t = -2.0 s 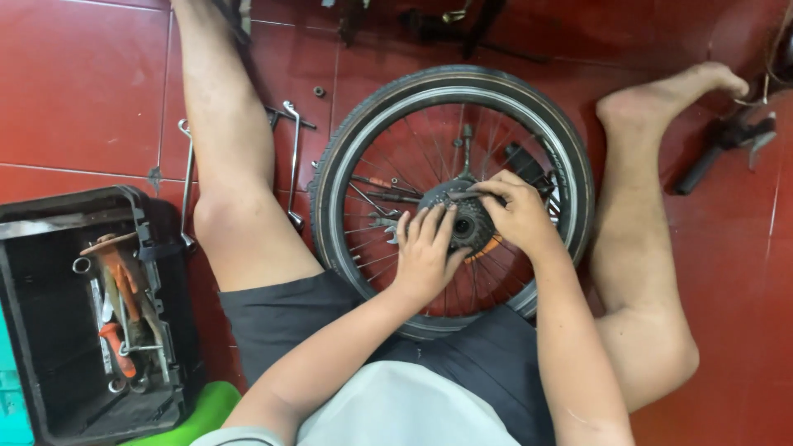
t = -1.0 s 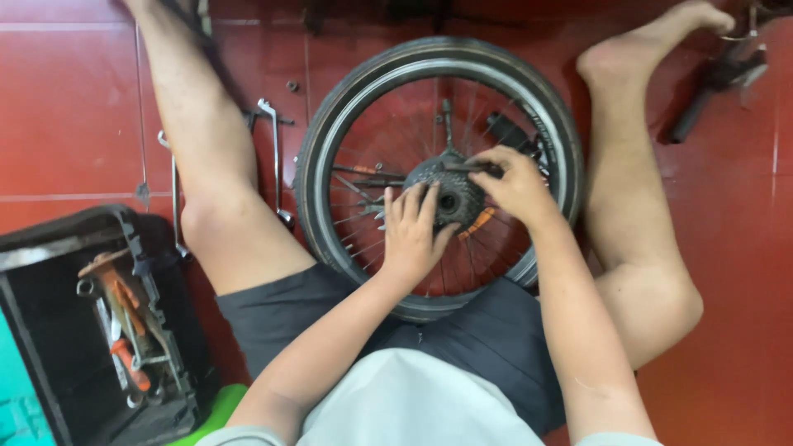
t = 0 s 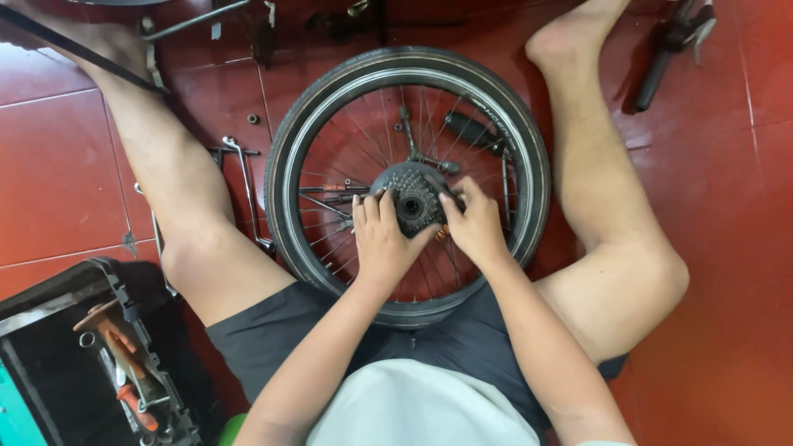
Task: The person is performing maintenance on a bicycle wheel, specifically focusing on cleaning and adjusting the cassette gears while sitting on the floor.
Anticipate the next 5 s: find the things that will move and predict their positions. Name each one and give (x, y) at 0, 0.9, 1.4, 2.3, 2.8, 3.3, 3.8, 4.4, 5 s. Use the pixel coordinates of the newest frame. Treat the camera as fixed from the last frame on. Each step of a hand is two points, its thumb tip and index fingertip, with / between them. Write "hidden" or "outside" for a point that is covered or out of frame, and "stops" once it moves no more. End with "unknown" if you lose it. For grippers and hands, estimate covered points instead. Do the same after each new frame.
left hand: (439, 235)/(392, 192) (415, 224)/(417, 165) (432, 219)/(399, 170) (419, 231)/(414, 177) (435, 221)/(398, 178) (430, 221)/(399, 163) (426, 230)/(395, 177) (433, 216)/(397, 166) (423, 230)/(410, 162)

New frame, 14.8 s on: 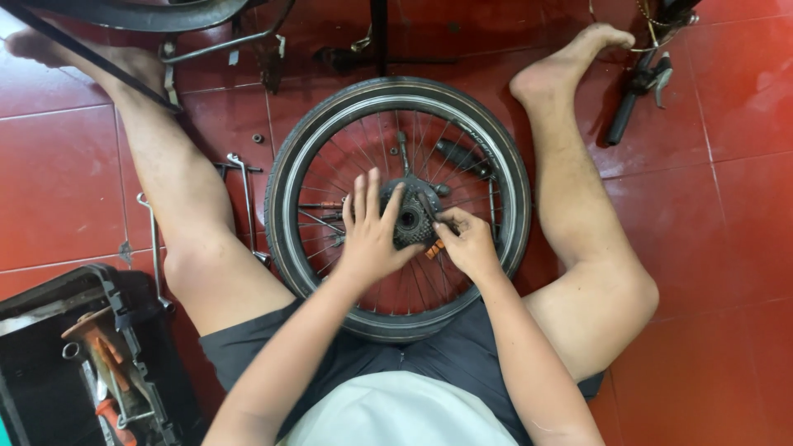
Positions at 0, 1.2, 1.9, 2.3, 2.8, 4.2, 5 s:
small flat dark cleaning tool: (432, 214) (436, 213) (436, 211) (437, 212) (438, 210) (436, 210) (463, 197)
right hand: (440, 226)/(433, 219) (441, 225)/(437, 216) (442, 225)/(438, 217) (443, 225)/(438, 218) (442, 224)/(438, 218) (445, 226)/(442, 217) (479, 206)/(470, 190)

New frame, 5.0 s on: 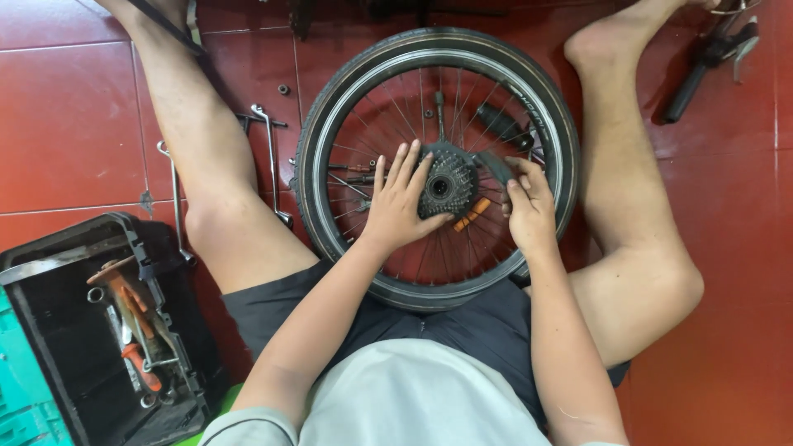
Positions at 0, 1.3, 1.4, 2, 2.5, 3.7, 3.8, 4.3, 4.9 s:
small flat dark cleaning tool: (498, 170) (473, 181) (462, 185) (471, 180) (473, 176) (465, 182) (464, 178) stops
left hand: (451, 219)/(429, 154) (445, 219)/(429, 156) (445, 221)/(429, 154) (450, 222)/(423, 160) (450, 227)/(419, 169) (448, 218)/(433, 158) (448, 218)/(432, 159) (449, 214)/(429, 159) (453, 215)/(426, 162)
right hand: (515, 181)/(507, 163) (480, 192)/(471, 178) (476, 194)/(461, 176) (481, 197)/(473, 180) (483, 192)/(475, 175) (465, 209)/(465, 169) (465, 200)/(464, 163) (447, 206)/(451, 159) (443, 212)/(449, 155)

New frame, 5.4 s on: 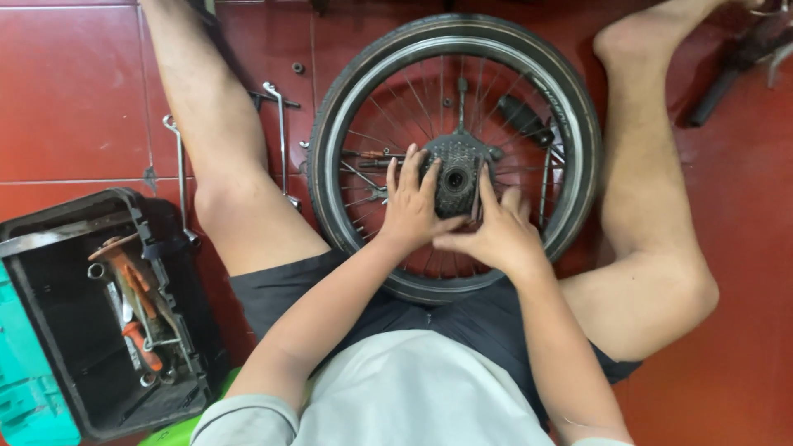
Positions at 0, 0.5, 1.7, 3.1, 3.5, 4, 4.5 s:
small flat dark cleaning tool: (478, 191) (474, 204) (480, 185) (484, 187) (481, 187) (490, 179) (482, 187)
left hand: (465, 221)/(439, 160) (451, 224)/(445, 157) (447, 216)/(439, 158) (452, 219)/(433, 187) (454, 211)/(436, 187) (451, 212)/(445, 159) (456, 215)/(460, 150)
right hand: (435, 241)/(487, 170) (421, 255)/(482, 180) (440, 215)/(490, 165) (440, 215)/(494, 162) (450, 215)/(490, 167) (463, 197)/(498, 156) (444, 213)/(488, 165)

